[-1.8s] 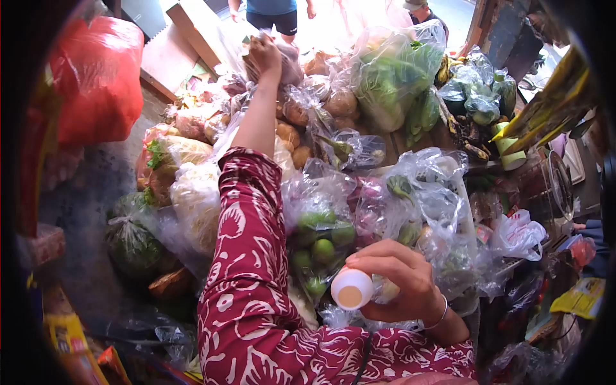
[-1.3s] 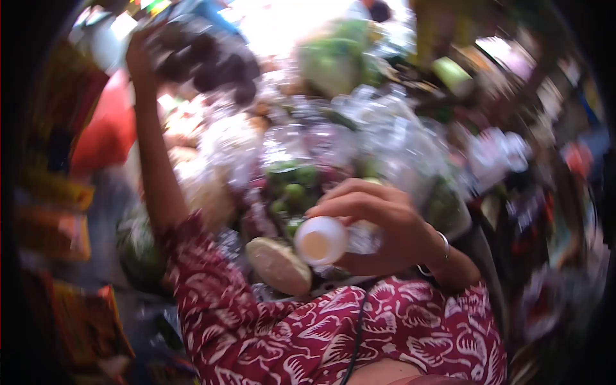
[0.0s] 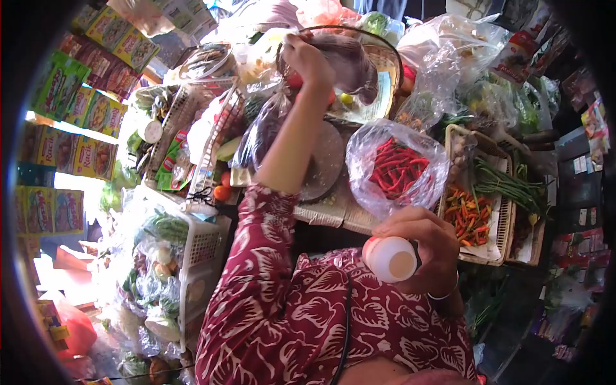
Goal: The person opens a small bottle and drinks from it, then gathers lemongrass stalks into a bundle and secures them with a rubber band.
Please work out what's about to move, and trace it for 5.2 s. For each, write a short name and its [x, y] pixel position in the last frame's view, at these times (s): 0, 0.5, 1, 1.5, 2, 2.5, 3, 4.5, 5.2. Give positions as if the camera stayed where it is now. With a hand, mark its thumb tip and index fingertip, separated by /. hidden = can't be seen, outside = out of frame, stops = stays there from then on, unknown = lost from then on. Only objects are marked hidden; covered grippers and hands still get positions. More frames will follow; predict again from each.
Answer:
small white drink bottle with red label: [390, 258] [419, 232] [358, 291] outside outside hidden hidden hidden hidden
clear plastic bag of dark purple produce: [342, 65] [360, 96] [363, 98] [363, 98] [363, 98] hidden hidden hidden hidden
left hand: [288, 34]/[306, 36] [364, 123]/[371, 119] [392, 151]/[382, 125] [379, 198]/[387, 174] [459, 264]/[478, 254] [479, 255]/[484, 242] stops
right hand: [383, 268]/[386, 228] [401, 249]/[413, 199] [334, 317]/[370, 251] outside unknown

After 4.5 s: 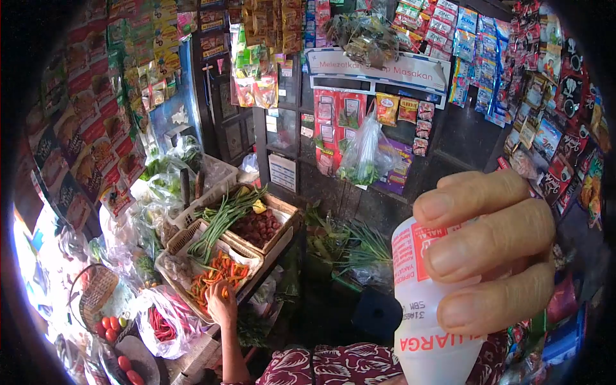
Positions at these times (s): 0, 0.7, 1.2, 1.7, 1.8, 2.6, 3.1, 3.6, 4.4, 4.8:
small white drink bottle with red label: [435, 306] [423, 323] [449, 320] [419, 323] [420, 320] [443, 323] [428, 308] [477, 310] [318, 218] [272, 213]
right hand: [400, 323]/[447, 318] [410, 323]/[417, 304] [413, 345]/[439, 351] [426, 325]/[405, 288] [422, 318]/[405, 286] [421, 332]/[431, 329] [418, 315]/[419, 289] [422, 351]/[493, 364] [319, 228]/[314, 209] [275, 216]/[276, 201]

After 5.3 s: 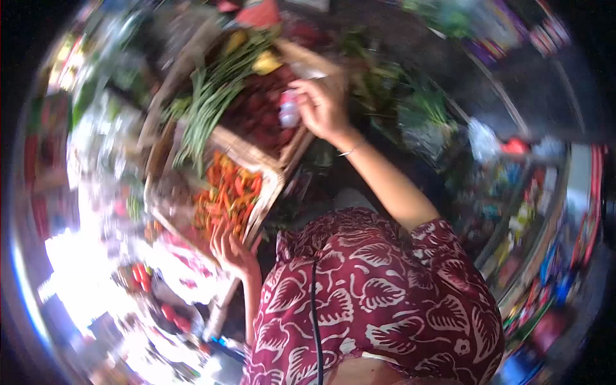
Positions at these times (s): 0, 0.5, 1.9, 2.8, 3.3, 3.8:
small white drink bottle with red label: [290, 108] [277, 81] hidden hidden hidden hidden
large bundle of lemongrass: hidden hidden [294, 185] [302, 155] [313, 243] [293, 350]
left hand: [232, 232]/[232, 222] [278, 245]/[269, 243] [379, 243]/[376, 252] [380, 250]/[377, 257] [339, 245]/[343, 247] [281, 341]/[284, 338]
right hand: [303, 93]/[296, 83] [289, 67]/[279, 60] [290, 183]/[291, 184] [291, 155]/[293, 157] [328, 229]/[325, 232] [314, 313]/[295, 316]

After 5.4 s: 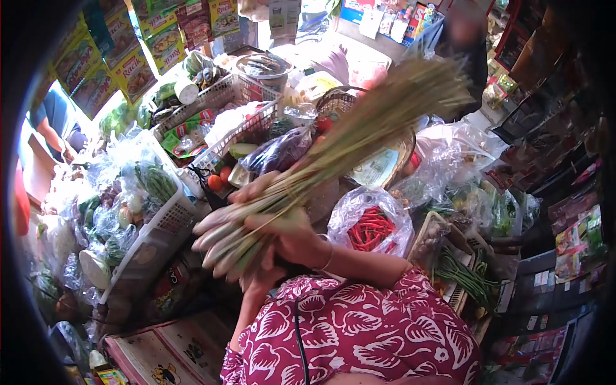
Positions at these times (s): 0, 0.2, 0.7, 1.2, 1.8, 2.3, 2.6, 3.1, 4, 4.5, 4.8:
large bundle of lemongrass: [322, 168] [183, 229] [178, 259] [238, 243] [205, 238] [175, 235] [164, 238] [161, 226] [183, 239] stops
left hand: [284, 271]/[268, 237] [168, 297]/[131, 263] [198, 257]/[177, 249] [249, 244]/[217, 228] [219, 228]/[212, 223] [176, 238]/[184, 223] [172, 234]/[171, 222] [176, 229]/[168, 214] [196, 236]/[191, 227] [199, 234]/[192, 223] [204, 234]/[195, 224]
right hand: [250, 219]/[254, 187] [185, 227]/[164, 215] [229, 256]/[241, 268] [231, 246]/[227, 215] [206, 216]/[205, 179] [178, 210]/[177, 193] [165, 215]/[171, 191] [156, 228]/[160, 218] [197, 205]/[204, 195] [204, 209]/[211, 194] [196, 206]/[209, 181]

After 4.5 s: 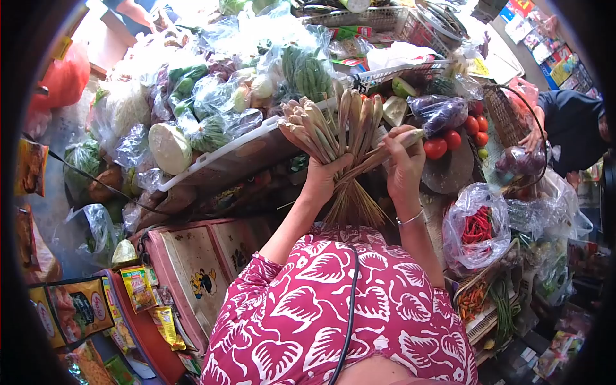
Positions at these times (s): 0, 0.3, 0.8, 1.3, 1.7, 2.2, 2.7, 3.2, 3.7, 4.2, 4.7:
large bundle of lemongrass: [342, 154] [338, 153] [341, 158] [334, 156] [341, 162] [348, 163] [357, 166] [369, 148] [366, 143] [362, 148] [376, 152]
handful of lemongrass stalks: hidden hidden hidden [373, 159] [388, 158] [398, 168] [467, 193] [478, 181] [485, 234] stops
few lemongrass stalks: hidden hidden hidden hidden hidden hidden hidden hidden hidden [455, 154] [483, 203]
left hand: [350, 155]/[343, 139] [355, 158]/[348, 143] [355, 164]/[354, 150] [353, 156]/[348, 149] [363, 165]/[363, 153] [371, 176]/[369, 162] [372, 180]/[373, 176] [367, 152]/[379, 143] [383, 156]/[377, 125] [375, 150]/[374, 142] [385, 159]/[386, 152]
right hand: [387, 137]/[399, 125] [381, 130]/[404, 111] [380, 139]/[391, 114] [385, 129]/[403, 114] [400, 152]/[398, 137] [401, 156]/[408, 144] [518, 163]/[515, 156] [471, 172]/[490, 157] [385, 130]/[401, 118] [523, 130]/[514, 132] [473, 173]/[483, 161]

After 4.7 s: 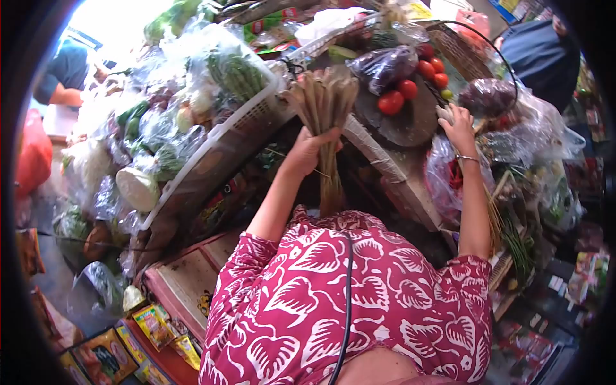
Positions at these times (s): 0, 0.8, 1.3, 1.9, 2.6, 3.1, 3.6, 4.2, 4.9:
large bundle of lemongrass: [324, 125] [340, 128] [334, 133] [329, 131] [324, 129] [336, 127] [311, 137] [351, 194] [365, 334]
few lemongrass stalks: [460, 144] [462, 167] [462, 167] [462, 167] hidden hidden hidden hidden hidden
left hand: [336, 129]/[336, 122] [353, 132]/[349, 112] [338, 125]/[345, 118] [338, 130]/[341, 120] [339, 130]/[334, 112] [346, 135]/[344, 118] [333, 144]/[325, 128] [355, 171]/[355, 174] [357, 209]/[358, 208]
right hand: [440, 116]/[448, 101] [357, 104]/[359, 96] [358, 112]/[360, 105] [346, 113]/[358, 96] [507, 97]/[499, 85] [373, 107]/[376, 108] [467, 108]/[469, 96] [360, 229]/[368, 212] [383, 333]/[376, 330]

